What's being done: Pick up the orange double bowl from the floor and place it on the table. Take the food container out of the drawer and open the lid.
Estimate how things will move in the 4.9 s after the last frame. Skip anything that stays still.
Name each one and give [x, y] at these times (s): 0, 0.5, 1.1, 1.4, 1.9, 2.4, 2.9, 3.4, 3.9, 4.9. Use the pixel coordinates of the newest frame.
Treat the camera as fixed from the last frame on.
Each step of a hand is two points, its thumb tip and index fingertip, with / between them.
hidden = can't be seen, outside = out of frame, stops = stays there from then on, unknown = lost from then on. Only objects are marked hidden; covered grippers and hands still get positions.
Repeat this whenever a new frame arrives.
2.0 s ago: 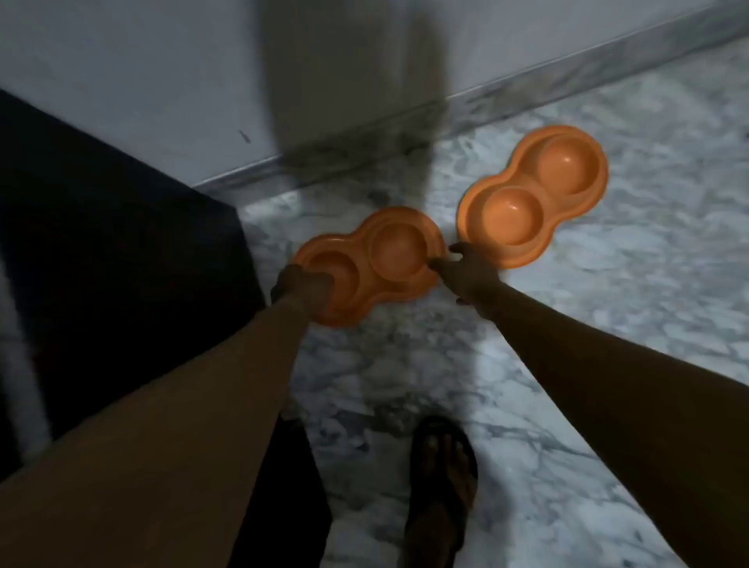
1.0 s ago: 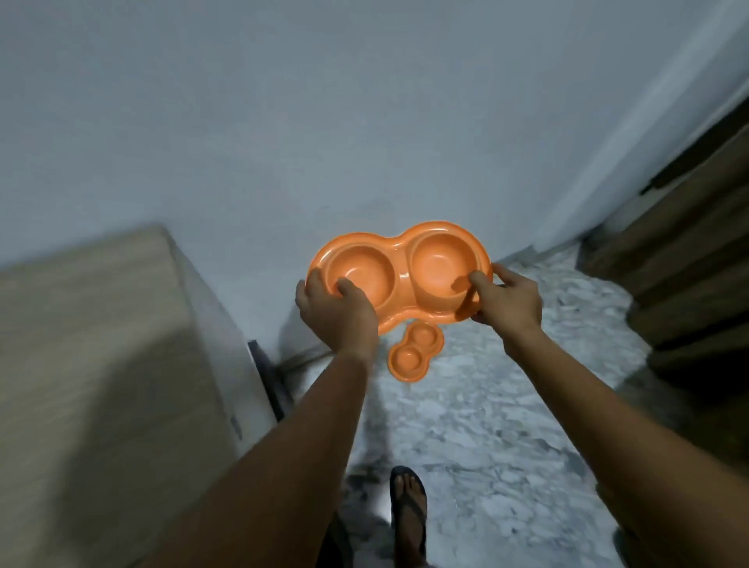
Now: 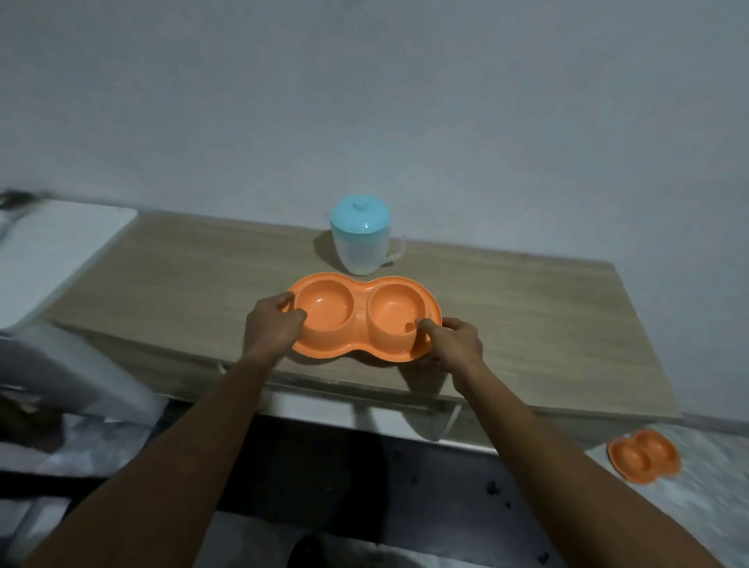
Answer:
orange double pet bowl: [362, 316] [306, 305] stops
clear plastic food container: hidden hidden [270, 378] [270, 378] [275, 386] [215, 394] [162, 302] [171, 300] [179, 296] [189, 272]
clear lid with blue seal: hidden hidden hidden [271, 373] [275, 379] [214, 383] [162, 293] [172, 292] [181, 288] [191, 265]
left hand: [304, 311]/[294, 293] [251, 295]/[249, 291] [229, 402]/[230, 396] [253, 383]/[251, 383] [250, 385]/[251, 386] [189, 377]/[190, 388] [141, 279]/[143, 295] [159, 282]/[163, 296] [166, 280]/[171, 287] [209, 256]/[208, 263]
right hand: [416, 316]/[429, 320] [343, 304]/[356, 318] [281, 425]/[289, 419] [293, 401]/[298, 397] [299, 398]/[310, 390] [255, 399]/[265, 388] [207, 298]/[204, 305] [205, 299]/[204, 305] [211, 292]/[212, 297] [191, 279]/[186, 291]

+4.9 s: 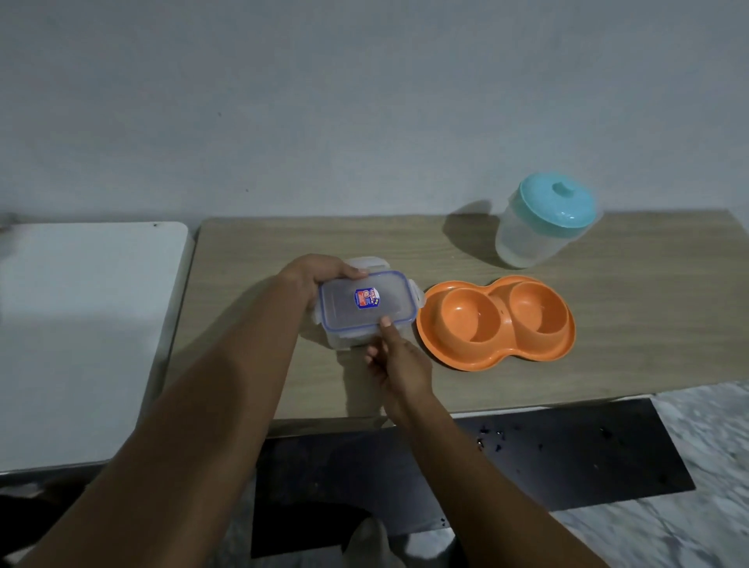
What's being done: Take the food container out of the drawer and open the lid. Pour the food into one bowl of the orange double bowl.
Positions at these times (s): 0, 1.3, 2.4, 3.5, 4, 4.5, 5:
clear plastic food container: [367, 312] [370, 310] [546, 289] [553, 278] [554, 284] [547, 282] [575, 286]
clear lid with blue seal: [367, 301] [361, 390] [355, 391] stops
left hand: [368, 281]/[364, 290] [341, 307]/[316, 299] [501, 384]/[467, 310] [476, 364]/[447, 310] [478, 366]/[447, 307] [478, 367]/[447, 307] [523, 357]/[460, 301]
right hand: [378, 321]/[373, 338] [402, 368]/[413, 364] [577, 297]/[587, 275] [560, 292]/[591, 242] [559, 295]/[590, 242] [575, 283]/[592, 256] [614, 288]/[594, 286]

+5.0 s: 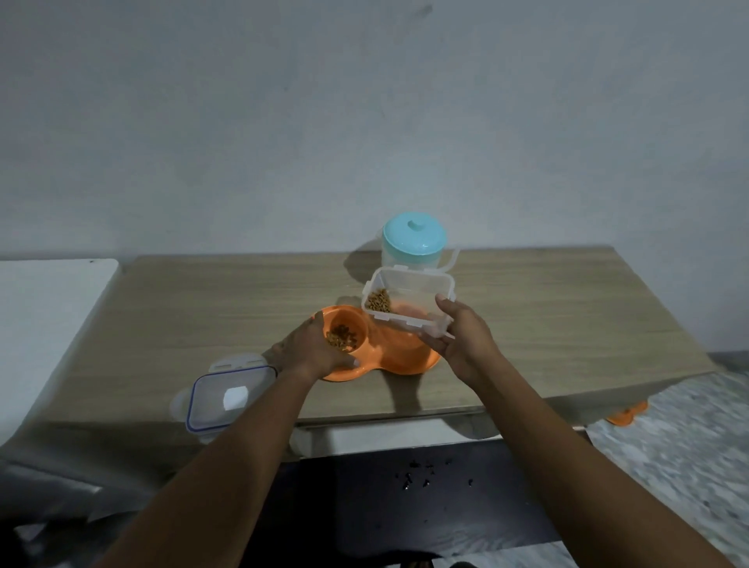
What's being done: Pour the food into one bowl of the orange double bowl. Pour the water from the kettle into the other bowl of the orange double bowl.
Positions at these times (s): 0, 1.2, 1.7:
clear plastic food container: [408, 300] [315, 272] [315, 272]
left hand: [366, 362]/[328, 318] [356, 352]/[329, 319] [366, 349]/[369, 317]
right hand: [435, 300]/[432, 301] [355, 255]/[357, 250] [434, 221]/[440, 242]

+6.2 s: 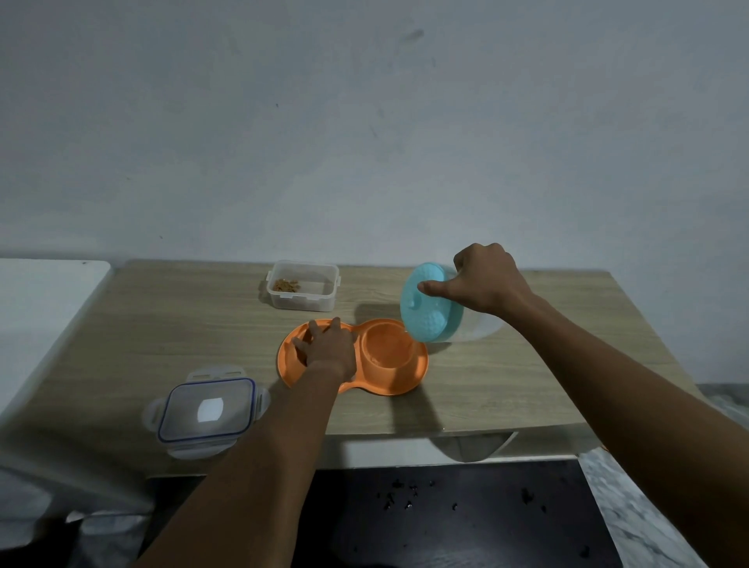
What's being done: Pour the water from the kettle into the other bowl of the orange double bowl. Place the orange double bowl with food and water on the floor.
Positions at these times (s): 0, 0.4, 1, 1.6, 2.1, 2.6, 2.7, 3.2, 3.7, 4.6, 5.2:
orange double pet bowl: hidden [354, 355] [354, 357] [354, 359] [355, 356] [356, 356] [356, 355] [434, 342] [740, 378] outside [566, 432]
clear pitcher with turquoise lid: [447, 305] [447, 309] [436, 281] [391, 267] stops
right hand: [420, 285]/[466, 287] [426, 287]/[474, 294] [452, 250]/[478, 276] [411, 241]/[425, 265] [421, 342]/[422, 349] [414, 352]/[419, 358] [413, 352]/[419, 358] [503, 349]/[503, 351] outside outside [599, 433]/[600, 437]

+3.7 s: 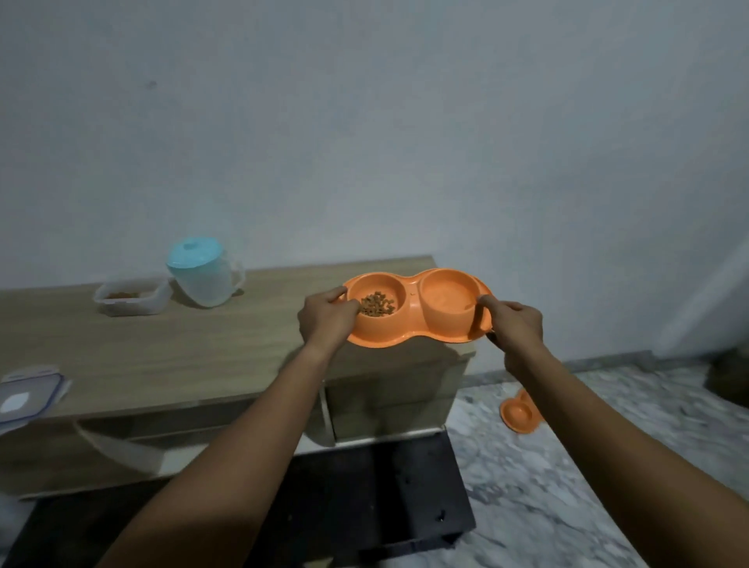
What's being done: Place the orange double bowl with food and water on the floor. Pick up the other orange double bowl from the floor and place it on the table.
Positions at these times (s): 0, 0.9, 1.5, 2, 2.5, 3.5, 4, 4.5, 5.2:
orange double pet bowl: [414, 308] [567, 344] [471, 417] [463, 428] [463, 428] [463, 428] [463, 428] [463, 428] hidden
orange double pet bowl: [525, 410] [525, 410] [525, 410] [525, 410] [533, 401] [606, 327] [589, 285] [287, 330] [150, 336]
left hand: [358, 302]/[348, 283] [533, 343]/[528, 331] [456, 422]/[453, 411] [462, 418]/[455, 413] [522, 416]/[501, 418] [557, 338]/[554, 336] [503, 296]/[473, 281] [211, 347]/[193, 328] [110, 360]/[99, 348]
right hand: [478, 298]/[484, 307] [617, 348]/[617, 348] [497, 413]/[500, 417] [496, 415]/[499, 415] [546, 403]/[556, 410] [630, 353]/[628, 352] [609, 290]/[605, 287] [350, 309]/[362, 302] [229, 326]/[245, 326]

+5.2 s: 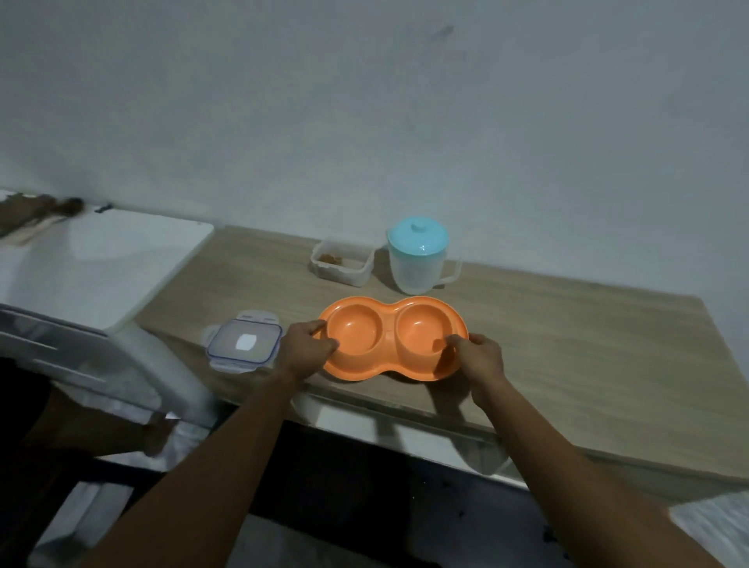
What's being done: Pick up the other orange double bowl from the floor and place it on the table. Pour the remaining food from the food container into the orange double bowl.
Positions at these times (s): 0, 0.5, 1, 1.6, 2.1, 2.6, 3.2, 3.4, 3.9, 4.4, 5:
orange double pet bowl: [390, 337] [368, 323] [348, 317] [346, 317] [342, 321] [345, 325] stops
clear plastic food container: [342, 262] [342, 262] [342, 262] [346, 261] [366, 270] [363, 285] [354, 284] stops
left hand: [336, 341]/[323, 321] [328, 324]/[319, 308] [307, 336]/[321, 296] [308, 337]/[325, 293] [303, 339]/[325, 296] [311, 349]/[328, 295] stops
right hand: [447, 335]/[456, 335] [423, 328]/[438, 335] [365, 287]/[383, 288] [363, 273]/[360, 279] [377, 294]/[378, 281] [371, 306]/[388, 277] [358, 310]/[379, 270] [355, 313]/[377, 271] [354, 313]/[377, 271] [359, 309]/[384, 272] [351, 310]/[375, 270]

